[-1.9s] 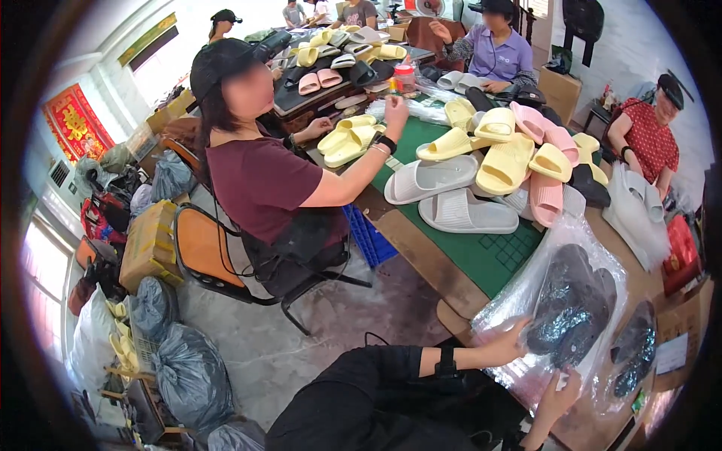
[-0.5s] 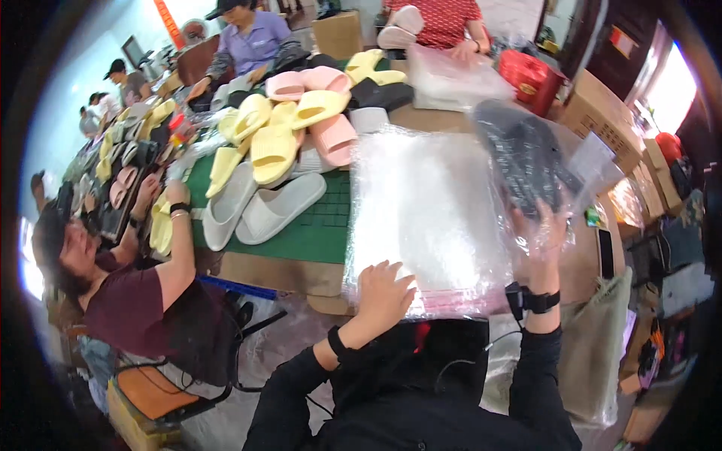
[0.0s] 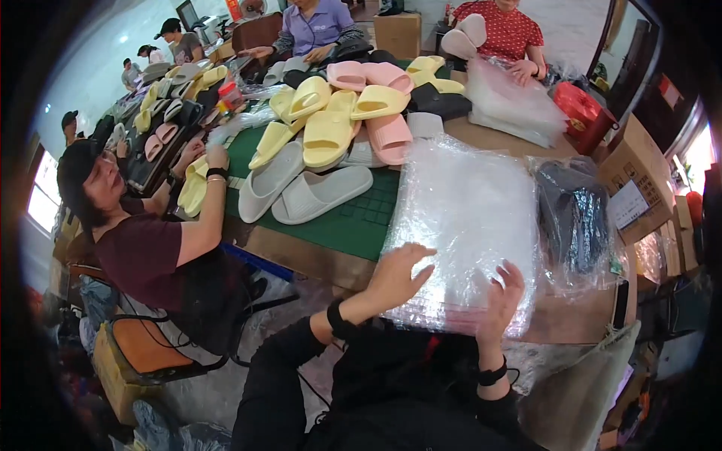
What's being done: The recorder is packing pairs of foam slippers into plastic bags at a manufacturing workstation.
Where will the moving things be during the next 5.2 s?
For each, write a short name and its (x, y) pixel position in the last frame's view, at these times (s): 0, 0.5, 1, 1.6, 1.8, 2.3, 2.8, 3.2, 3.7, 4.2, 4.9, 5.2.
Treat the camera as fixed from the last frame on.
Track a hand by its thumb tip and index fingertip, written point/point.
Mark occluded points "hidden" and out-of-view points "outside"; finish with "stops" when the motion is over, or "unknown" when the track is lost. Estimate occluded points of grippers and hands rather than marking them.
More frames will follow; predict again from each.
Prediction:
pair of yellow slippers: (305, 138) (305, 138) (314, 138) (299, 110) (274, 90) (383, 100) (473, 251) (481, 258) (485, 263) (475, 257) (462, 258) (473, 257)
left hand: (429, 269)/(431, 254) (270, 149)/(254, 146) (266, 157)/(261, 160) (249, 113)/(249, 104) (230, 96)/(226, 81) (313, 63)/(330, 37) (425, 200)/(425, 189) (432, 213)/(416, 193) (412, 303)/(425, 287) (422, 305)/(425, 296) (418, 306)/(426, 292) (418, 305)/(426, 288)
right hand: (499, 286)/(511, 267) (424, 289)/(437, 263) (427, 291)/(440, 265) (426, 289)/(439, 263) (424, 289)/(437, 264) (419, 282)/(433, 259) (413, 287)/(429, 260) (412, 287)/(429, 260) (467, 306)/(469, 297) (468, 284)/(485, 241) (468, 257)/(466, 248) (486, 269)/(481, 263)

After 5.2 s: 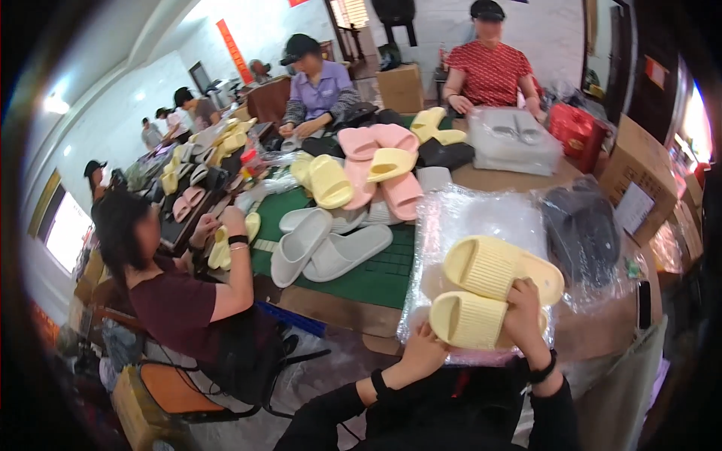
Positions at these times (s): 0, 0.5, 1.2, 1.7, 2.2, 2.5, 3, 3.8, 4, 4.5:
pair of yellow slippers: (491, 293) (492, 355) (503, 343) (510, 318) (504, 290) (490, 275) (490, 275) (489, 255) (487, 257) (488, 269)
left hand: (445, 345)/(451, 328) (461, 344)/(464, 321) (452, 300)/(460, 287) (489, 339)/(504, 328) (460, 322)/(457, 291) (460, 319)/(448, 283) (454, 323)/(448, 289) (462, 327)/(453, 294) (462, 334)/(452, 297) (482, 346)/(481, 305)
right hand: (503, 302)/(498, 297) (506, 373)/(504, 355) (517, 357)/(515, 343) (516, 333)/(522, 332) (507, 290)/(513, 293) (494, 296)/(499, 286) (476, 333)/(478, 328) (499, 330)/(507, 311) (498, 334)/(506, 315) (515, 338)/(494, 332)

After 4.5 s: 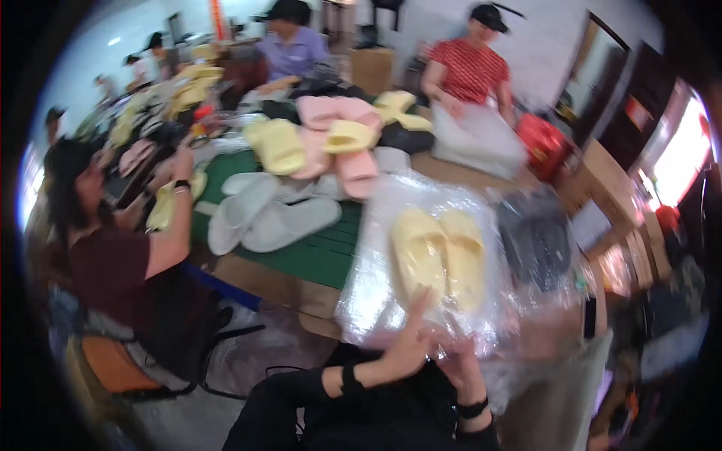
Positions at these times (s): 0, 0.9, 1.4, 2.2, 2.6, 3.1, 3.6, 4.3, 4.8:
pair of yellow slippers: (438, 259) (523, 198) (525, 206) (494, 194) stops
clear plastic bag: (429, 265) (535, 215) (535, 217) (501, 208) stops
pair of light gray slippers: (269, 220) (269, 220) (269, 220) (269, 220) (269, 220) (270, 219) (277, 221) (270, 258) (422, 274)
left hand: (424, 338)/(426, 295) outside outside (284, 224)/(274, 202) (251, 232)/(252, 209) (252, 232)/(275, 207) (277, 225)/(289, 218) (286, 279)/(290, 255) (431, 257)/(442, 266)
right hand: (459, 333)/(437, 324) (545, 270)/(542, 264) (546, 230)/(541, 227) (528, 306)/(532, 294) (472, 310)/(477, 289) (444, 327)/(444, 303) (436, 330)/(434, 301) (424, 338)/(424, 310) (424, 329)/(447, 302)

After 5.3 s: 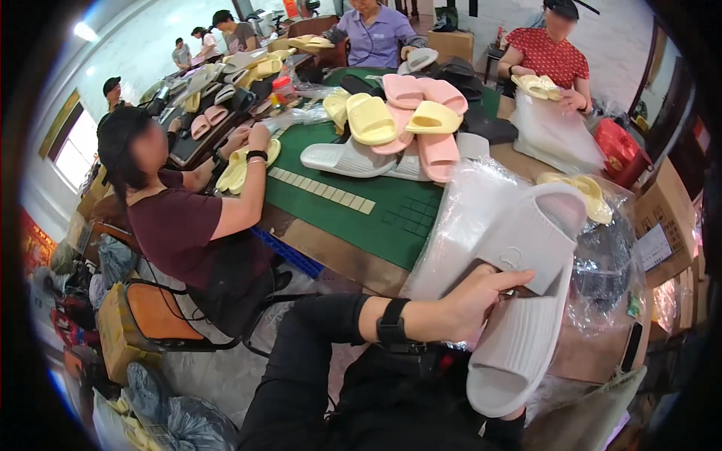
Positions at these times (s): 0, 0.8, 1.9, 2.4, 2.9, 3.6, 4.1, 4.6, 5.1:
pair of light gray slippers: (525, 293) (547, 280) (497, 261) (503, 248) (530, 242) (517, 323) (484, 387) (492, 345) (498, 319)
clear plastic bag: (468, 231) (468, 231) (468, 231) (468, 231) (468, 231) (468, 231) (498, 251) (499, 248) (492, 260)
left hand: (531, 273)/(536, 278) (517, 252)/(541, 261) (460, 354)/(478, 333) (467, 350)/(483, 324) (301, 227)/(289, 209) (442, 322)/(460, 308) (451, 314)/(477, 292) (467, 293)/(479, 273) (476, 344)/(502, 325)
right hand: (525, 350)/(550, 331) (578, 309)/(594, 299) (509, 283)/(511, 261) (503, 252)/(515, 248) (531, 276)/(536, 260) (530, 357)/(529, 318) (502, 414)/(487, 384) (490, 382)/(501, 369) (483, 353)/(498, 339)

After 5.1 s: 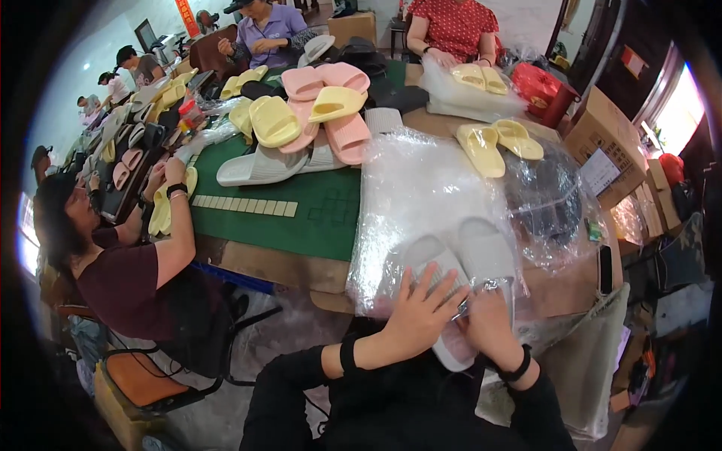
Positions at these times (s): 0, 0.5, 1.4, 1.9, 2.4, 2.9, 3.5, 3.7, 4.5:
pair of light gray slippers: (460, 282) (449, 221) (429, 217) (431, 216) (427, 221) (427, 232) (463, 143) (480, 90) (500, 142)
clear plastic bag: (431, 225) (448, 220) (431, 225) (436, 229) (427, 231) (427, 238) (468, 168) (489, 103) (512, 152)
left hand: (445, 312)/(465, 287) (448, 326)/(472, 305) (382, 301)/(396, 274) (387, 303)/(388, 283) (402, 313)/(408, 297) (416, 322)/(424, 305) (430, 422)/(476, 408) outside unknown
right hand: (456, 318)/(467, 300) (435, 242)/(446, 229) (469, 277)/(476, 251) (426, 298)/(429, 279) (430, 328)/(431, 307) (439, 319)/(439, 267) (548, 195)/(546, 170) (555, 140)/(545, 120) (531, 194)/(520, 168)

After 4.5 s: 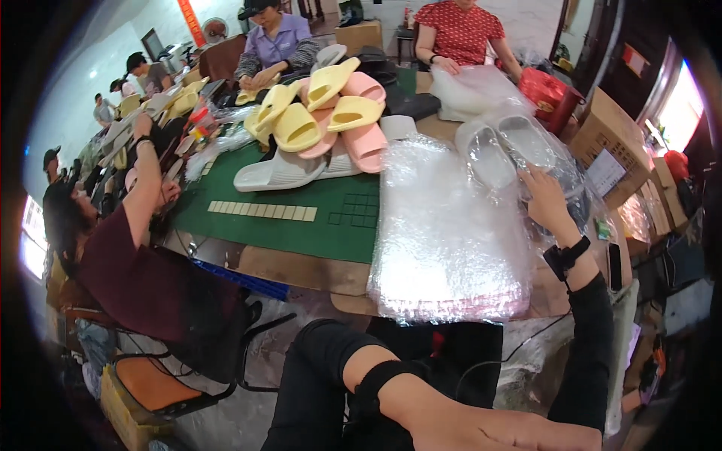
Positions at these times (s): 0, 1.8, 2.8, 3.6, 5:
pair of yellow slippers: (305, 94) (305, 95) (435, 165) (425, 209) (425, 209)
left hand: outside (284, 122)/(284, 120) (393, 205)/(388, 169) outside/(566, 391) unknown
right hand: (538, 197)/(527, 173) (458, 307)/(457, 284) (463, 313)/(465, 290) unknown

